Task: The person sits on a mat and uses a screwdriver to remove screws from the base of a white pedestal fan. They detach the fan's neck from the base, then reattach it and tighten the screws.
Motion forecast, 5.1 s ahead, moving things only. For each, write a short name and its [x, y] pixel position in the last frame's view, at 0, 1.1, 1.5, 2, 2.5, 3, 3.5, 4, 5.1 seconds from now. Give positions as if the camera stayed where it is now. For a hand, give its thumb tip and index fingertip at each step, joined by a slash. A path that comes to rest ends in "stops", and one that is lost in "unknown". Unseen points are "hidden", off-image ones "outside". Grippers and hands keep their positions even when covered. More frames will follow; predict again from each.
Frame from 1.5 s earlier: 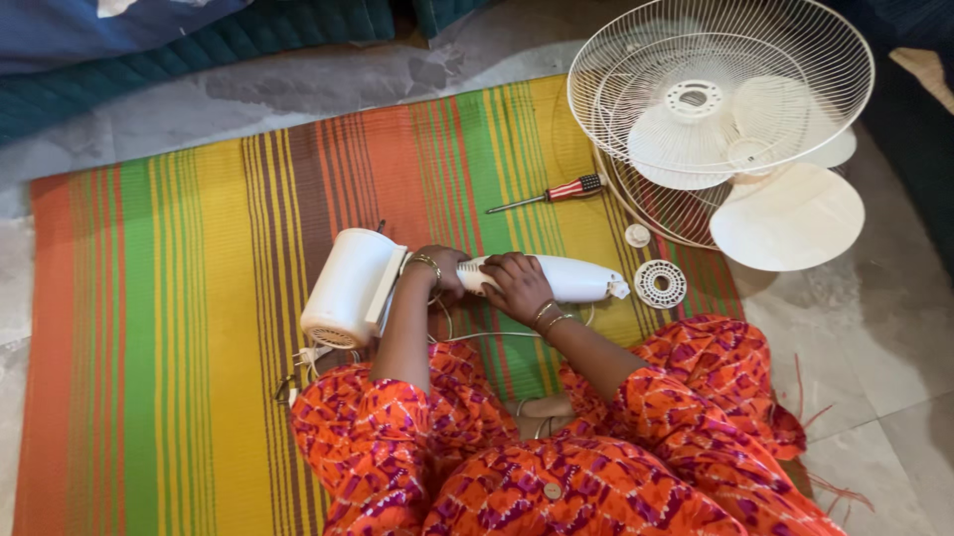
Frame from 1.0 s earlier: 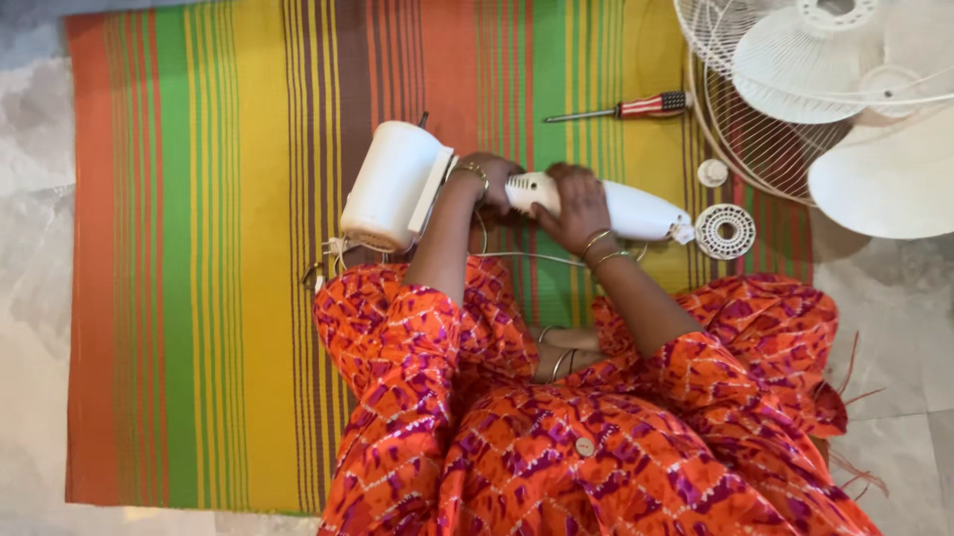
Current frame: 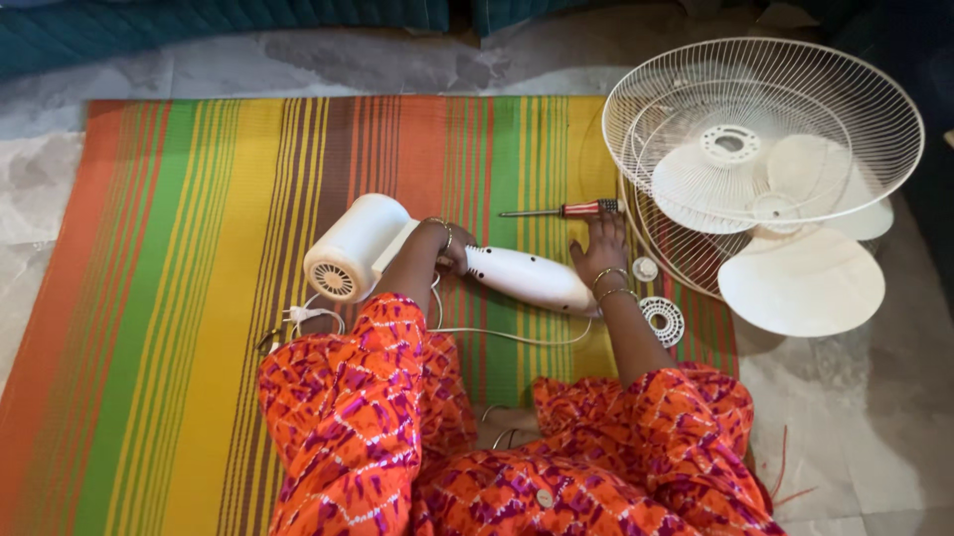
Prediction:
white fan body with motor and neck: [486, 265] [483, 270] [485, 268] [484, 241] [488, 235] stops
screwdriver with flag-patterned handle: [566, 210] [565, 223] [584, 226] [579, 257] [571, 224] [534, 271] [488, 258] [479, 254] [504, 269]
left hand: [457, 274]/[469, 266] [451, 279]/[466, 272] [452, 278]/[467, 268] [465, 264]/[470, 238] [473, 265]/[466, 232] [477, 257]/[471, 231] stops
right hand: [572, 245]/[590, 215] [590, 236]/[591, 218] [592, 253]/[602, 249] [577, 282]/[592, 271] [571, 246]/[586, 231] [571, 321]/[579, 297] [525, 307]/[527, 291] [515, 304]/[515, 287] [535, 311]/[551, 302]

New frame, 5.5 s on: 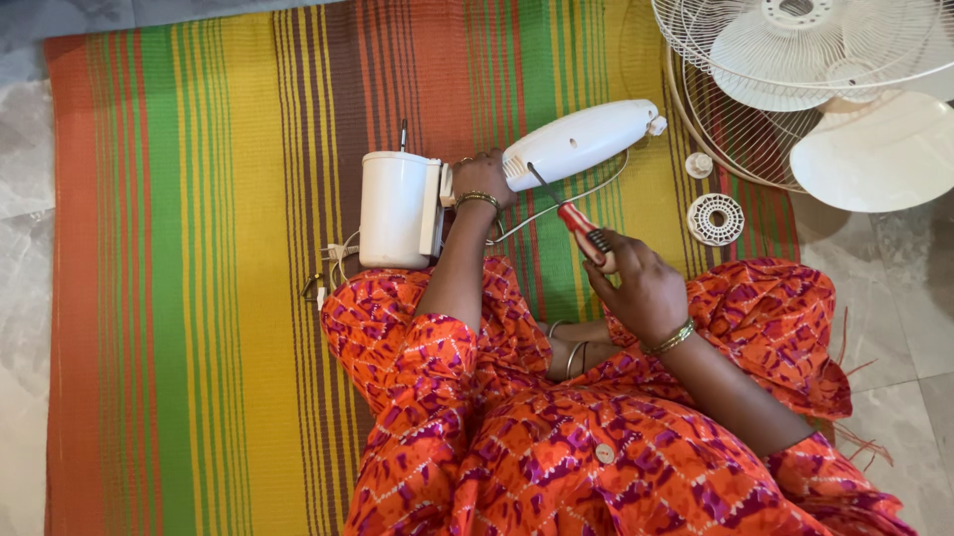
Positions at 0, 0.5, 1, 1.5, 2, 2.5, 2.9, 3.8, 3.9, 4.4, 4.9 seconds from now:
screwdriver with flag-patterned handle: [568, 213] [577, 216] [565, 217] [572, 217] [569, 220] [575, 216] [566, 219] [568, 226] [566, 226] [558, 201] [565, 165]
right hand: [591, 262]/[608, 232] [605, 266]/[620, 241] [595, 254]/[591, 269] [595, 263]/[623, 232] [605, 242]/[596, 250] [603, 264]/[636, 239] [584, 257]/[602, 240] [576, 263]/[589, 237] [580, 256]/[588, 243] [575, 240]/[567, 216] [553, 174]/[595, 156]

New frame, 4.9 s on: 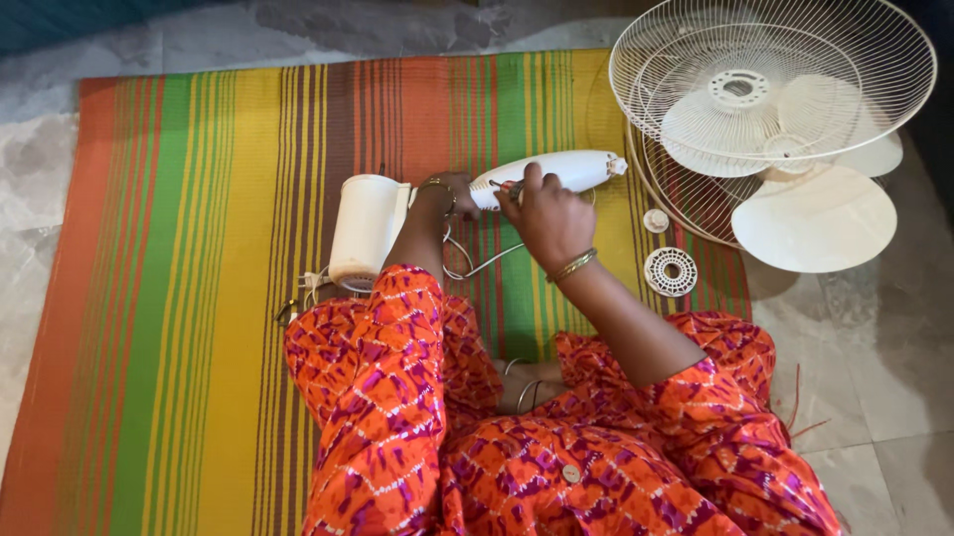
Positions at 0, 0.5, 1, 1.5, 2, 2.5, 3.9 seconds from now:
white fan body with motor and neck: [487, 189] [487, 189] [491, 185] [492, 184] [492, 183] [489, 192] [504, 214]
screwdriver with flag-patterned handle: [510, 188] [501, 187] [511, 174] [518, 187] [541, 184] [621, 173] [627, 150]
left hand: [471, 221]/[471, 197] [474, 220]/[471, 197] [474, 217]/[475, 191] [475, 215]/[473, 191] [475, 215]/[473, 186] [474, 224]/[470, 195] [476, 236]/[472, 232]
right hand: [499, 195]/[535, 182] [504, 206]/[526, 184] [507, 185]/[543, 161] [538, 219]/[536, 187] [580, 181]/[597, 174] [681, 194]/[655, 204] [623, 191]/[616, 186]

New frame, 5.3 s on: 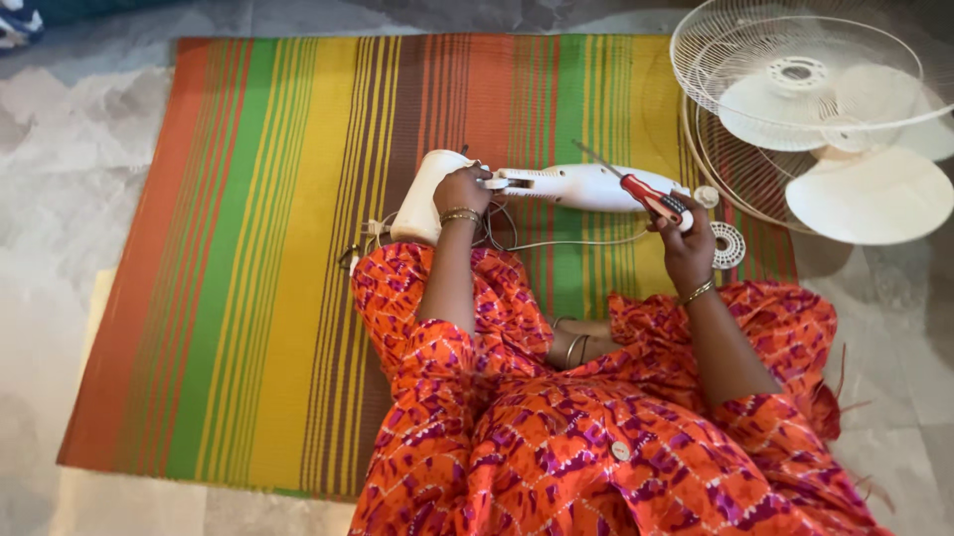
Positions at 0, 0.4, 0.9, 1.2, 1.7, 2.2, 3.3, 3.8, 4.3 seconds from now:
white fan body with motor and neck: [531, 183] [546, 178] [546, 183] [551, 178] [560, 178] [558, 187] [554, 194] [552, 192] [550, 186]
screwdriver with flag-patterned handle: [629, 183] [632, 188] [657, 192] [660, 184] [633, 164] [628, 170] [601, 162] [606, 160] [605, 182]
left hand: [484, 184]/[490, 175] [504, 192]/[499, 172] [499, 191]/[488, 180] [501, 178]/[495, 174] [537, 189]/[545, 150] [533, 194]/[531, 177] [531, 208]/[531, 190] [528, 206]/[531, 185] [525, 207]/[527, 181]
right hand: [660, 216]/[672, 192] [664, 218]/[684, 195] [709, 201]/[720, 196] [706, 180]/[720, 175] [664, 171]/[685, 155] [657, 180]/[678, 163] [667, 190]/[602, 176] [663, 183]/[634, 155] [631, 202]/[661, 169]

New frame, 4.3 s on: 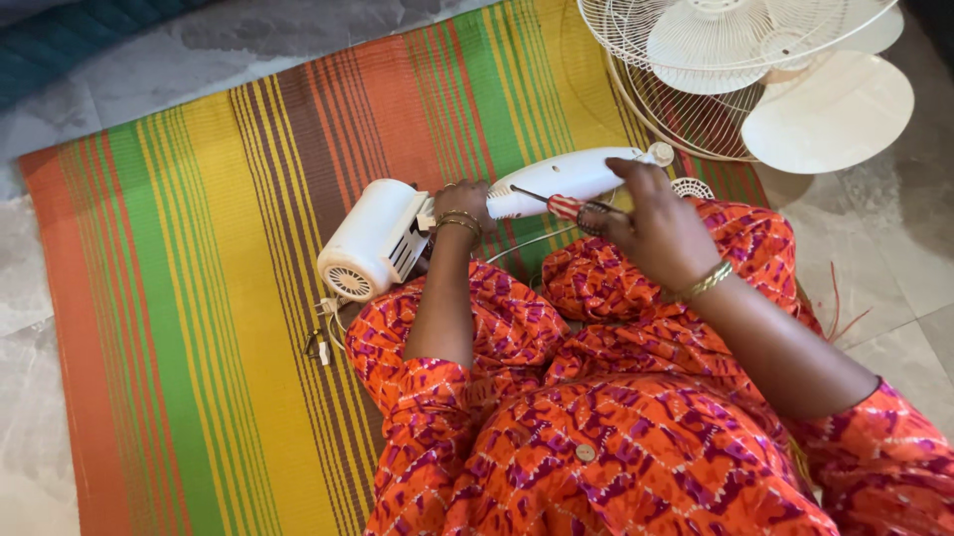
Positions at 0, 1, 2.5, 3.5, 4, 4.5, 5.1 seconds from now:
right hand: [591, 221]/[613, 173] [567, 233]/[581, 218] [581, 237]/[566, 212] [587, 229]/[609, 221] [575, 233]/[595, 216] [584, 245]/[587, 217] [583, 241]/[590, 208]

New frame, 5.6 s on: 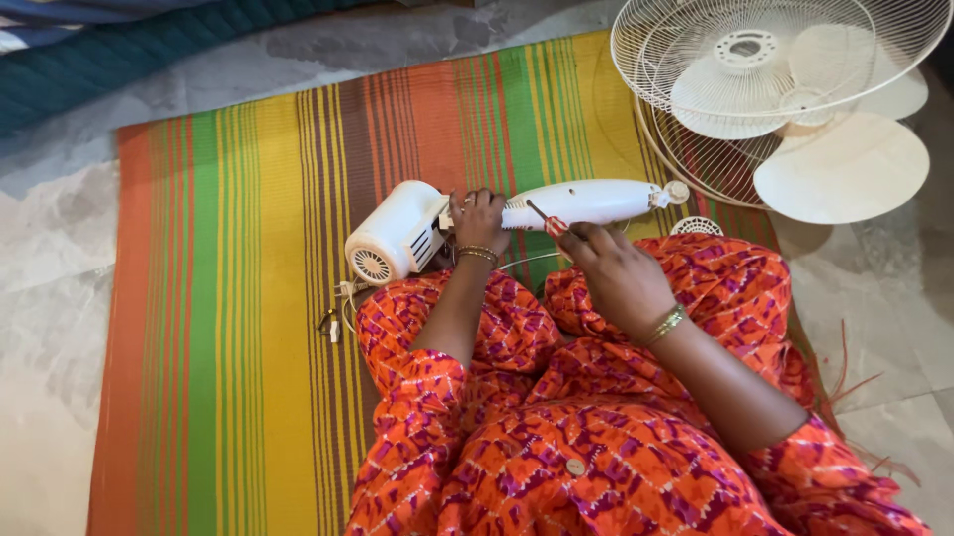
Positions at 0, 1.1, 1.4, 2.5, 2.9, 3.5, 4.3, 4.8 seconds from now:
screwdriver with flag-patterned handle: [553, 226] [558, 229] [554, 231] [540, 241] [545, 239] [546, 244] [544, 245] [552, 241]
left hand: [497, 228]/[501, 204] [497, 221]/[502, 204] [499, 225]/[501, 204] [515, 235]/[507, 215] [518, 233]/[508, 212] [515, 235]/[506, 213] [520, 237]/[510, 213] [522, 240]/[512, 215]
right hand: [588, 258]/[560, 230] [579, 280]/[569, 229] [587, 266]/[563, 241] [554, 280]/[557, 252] [562, 288]/[567, 239] [550, 275]/[576, 222] [541, 271]/[549, 221] [559, 261]/[558, 241]

